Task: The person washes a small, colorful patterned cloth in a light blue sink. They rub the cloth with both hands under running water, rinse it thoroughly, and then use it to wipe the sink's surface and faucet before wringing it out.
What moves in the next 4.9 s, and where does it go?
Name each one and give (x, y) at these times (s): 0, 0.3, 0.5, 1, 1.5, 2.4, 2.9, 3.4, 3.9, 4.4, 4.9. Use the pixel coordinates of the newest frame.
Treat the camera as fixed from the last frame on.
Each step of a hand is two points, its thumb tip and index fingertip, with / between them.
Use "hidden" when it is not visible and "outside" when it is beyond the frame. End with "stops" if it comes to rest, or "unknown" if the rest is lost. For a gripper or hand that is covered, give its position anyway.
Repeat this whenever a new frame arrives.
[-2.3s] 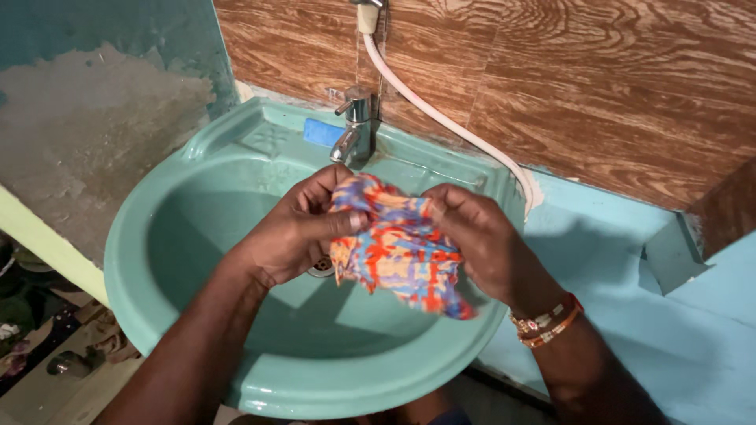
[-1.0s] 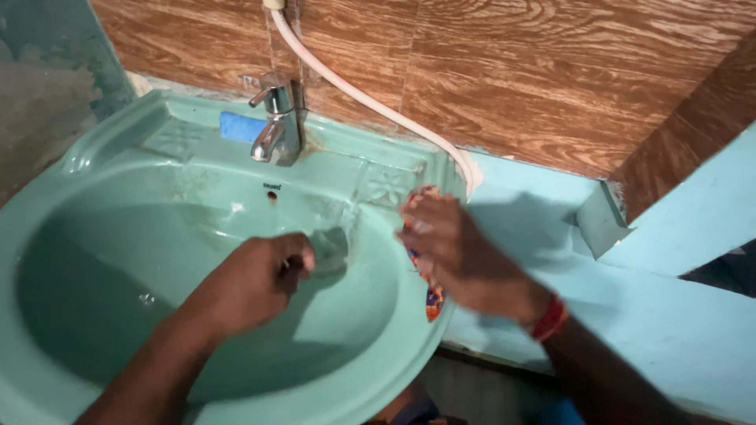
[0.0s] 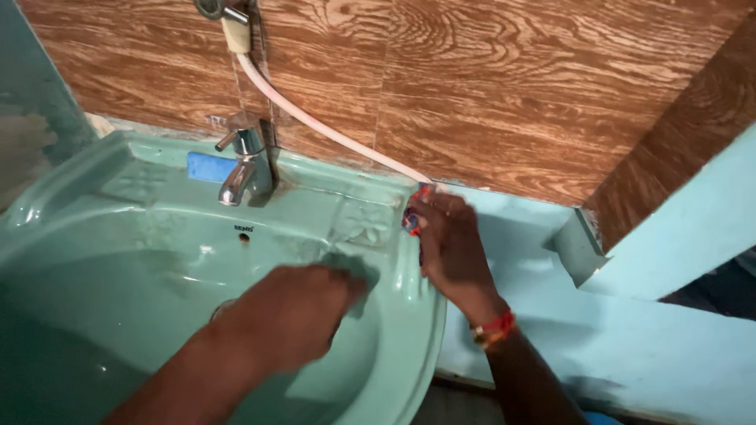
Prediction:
colorful patterned cloth: (418, 215) (405, 219) (385, 204) (310, 186) (326, 193) (392, 215) (373, 215) (406, 225) (445, 259) (438, 227) (429, 233)
left hand: (318, 317)/(345, 300) (315, 276)/(348, 238) (308, 275)/(341, 242) (304, 279)/(341, 238) (296, 273)/(327, 236) (279, 268)/(319, 241) (281, 261)/(314, 242) (295, 267)/(330, 241) (352, 258)/(383, 222) (402, 172)/(410, 156) (407, 172)/(411, 155)
right hand: (424, 226)/(416, 204) (405, 236)/(395, 201) (384, 229)/(371, 196) (329, 214)/(299, 181) (338, 213)/(312, 180) (402, 247)/(393, 247) (385, 238)/(364, 231) (420, 256)/(407, 226) (456, 284)/(444, 240) (427, 252)/(434, 212) (439, 223)/(436, 199)

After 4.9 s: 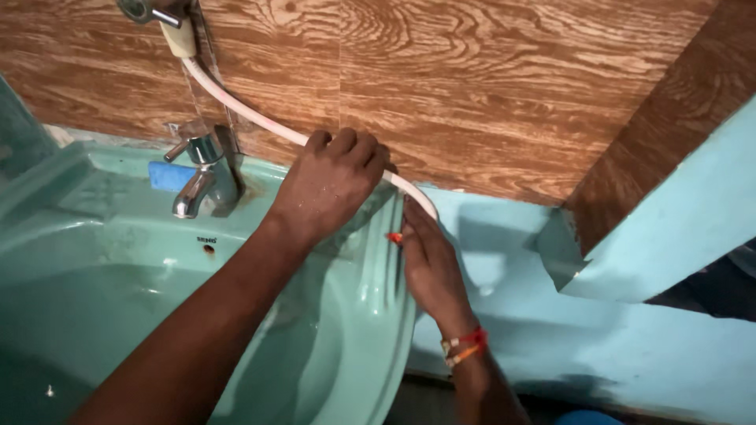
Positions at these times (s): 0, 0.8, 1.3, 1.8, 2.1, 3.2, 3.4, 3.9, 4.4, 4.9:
colorful patterned cloth: (398, 237) (418, 240) (407, 230) (393, 218) (386, 311) outside (196, 348) (173, 278) (178, 274) (159, 267)
left hand: (367, 175)/(371, 156) (328, 273)/(337, 260) (291, 286)/(290, 279) (285, 293)/(293, 283) (283, 292)/(295, 282) (203, 397)/(235, 345) (174, 399)/(201, 318) (171, 287)/(190, 270) (186, 255)/(197, 263) (139, 258)/(160, 249)
right hand: (406, 227)/(405, 201) (423, 246)/(412, 213) (445, 262)/(422, 222) (438, 279)/(403, 216) (372, 352)/(382, 300) (266, 415)/(244, 373) (205, 314)/(195, 294) (163, 240)/(187, 243) (185, 270)/(205, 262) (183, 250)/(177, 255)

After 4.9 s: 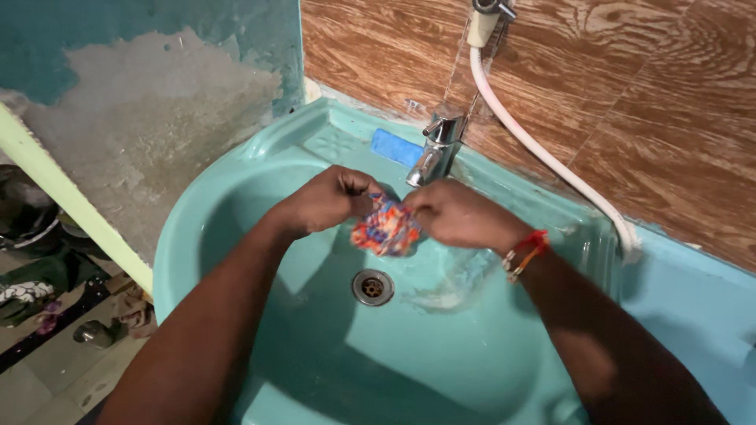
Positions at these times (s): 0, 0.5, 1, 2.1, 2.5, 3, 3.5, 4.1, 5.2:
colorful patterned cloth: (386, 227) (367, 250) (382, 240) (384, 251) (392, 218) (386, 234) (384, 228) (382, 246) (406, 196)
left hand: (369, 213)/(385, 211) (366, 218)/(364, 227) (366, 210)/(370, 216) (362, 221)/(364, 214) (346, 203)/(347, 202) (334, 161)/(341, 165) (331, 158)/(336, 164) (333, 161)/(335, 169) (348, 150)/(348, 159)
right hand: (420, 220)/(407, 222) (404, 224)/(394, 223) (400, 201)/(391, 201) (404, 205)/(403, 187) (442, 171)/(435, 166) (445, 199)/(438, 192) (450, 188)/(445, 186) (454, 194)/(445, 193) (500, 142)/(488, 149)

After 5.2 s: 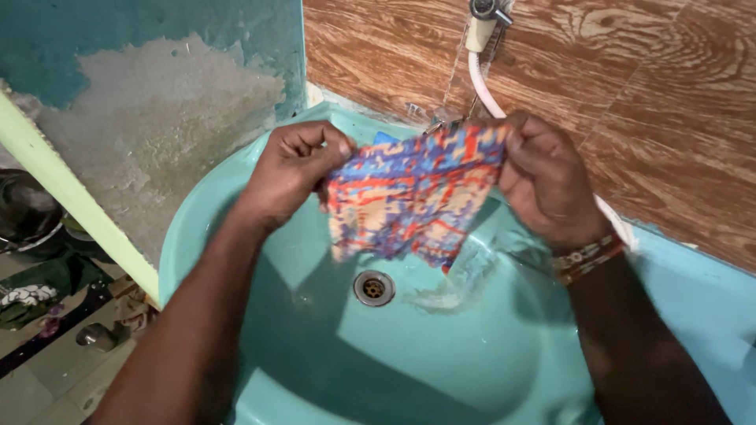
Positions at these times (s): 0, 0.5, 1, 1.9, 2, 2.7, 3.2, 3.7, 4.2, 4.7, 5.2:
colorful patterned cloth: (408, 195) (391, 219) (389, 203) (393, 236) (394, 240) (406, 249) (407, 238) (399, 231) (404, 226) (412, 206) (420, 199)
left hand: (351, 150)/(351, 159) (378, 139)/(390, 156) (347, 132)/(352, 148) (367, 158)/(364, 161) (374, 166)/(372, 165) (406, 198)/(406, 205) (410, 215)/(413, 191) (391, 197)/(397, 165) (378, 192)/(381, 131) (410, 233)/(417, 199) (402, 220)/(405, 222)
right hand: (500, 142)/(488, 148) (406, 179)/(389, 148) (440, 169)/(443, 178) (451, 181)/(437, 172) (445, 189)/(434, 183) (419, 204)/(408, 183) (421, 211)/(413, 134) (411, 208)/(399, 158) (424, 173)/(420, 168) (474, 142)/(460, 132) (465, 165)/(467, 158)

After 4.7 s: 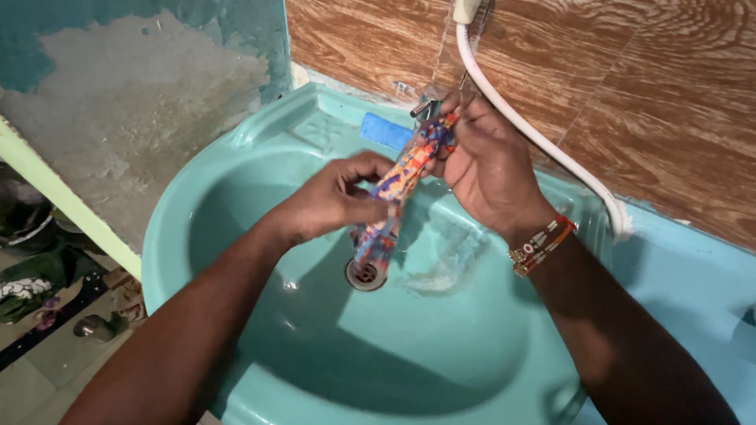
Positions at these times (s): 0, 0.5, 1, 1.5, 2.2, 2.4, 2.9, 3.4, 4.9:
colorful patterned cloth: (399, 189) (408, 181) (391, 221) (395, 224) (371, 237) (368, 236) (373, 244) (372, 242) (379, 239)
left hand: (398, 216)/(405, 181) (390, 203)/(394, 205) (394, 209)/(393, 218) (384, 216)/(391, 198) (393, 219)/(397, 213) (393, 214)/(391, 217) (400, 223)/(399, 222) (398, 220)/(397, 225) (395, 222)/(397, 229)
right hand: (462, 118)/(448, 108) (454, 144)/(456, 136) (394, 223)/(386, 179) (401, 209)/(400, 202) (407, 174)/(415, 172) (440, 139)/(430, 107) (433, 140)/(415, 114) (446, 134)/(437, 118) (458, 129)/(441, 119)

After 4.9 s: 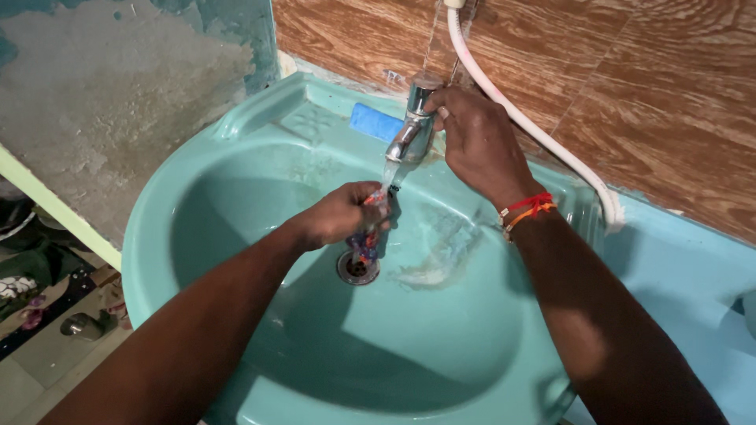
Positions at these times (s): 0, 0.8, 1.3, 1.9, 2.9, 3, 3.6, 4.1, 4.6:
colorful patterned cloth: (370, 229) (370, 235) (369, 232) (370, 233) (393, 203) (397, 202) (374, 217) (397, 201) (391, 198)
left hand: (386, 212)/(388, 219) (391, 213)/(392, 221) (389, 215)/(392, 219) (386, 226)/(399, 193) (398, 209)/(407, 210) (399, 213)/(403, 204) (389, 195)/(397, 218) (400, 214)/(407, 196) (390, 193)/(406, 202)
right hand: (448, 114)/(431, 104) (396, 103)/(390, 99) (411, 143)/(407, 134) (394, 206)/(386, 192) (395, 190)/(407, 191) (394, 186)/(416, 199) (403, 204)/(393, 187) (403, 178)/(425, 196) (401, 214)/(391, 179)

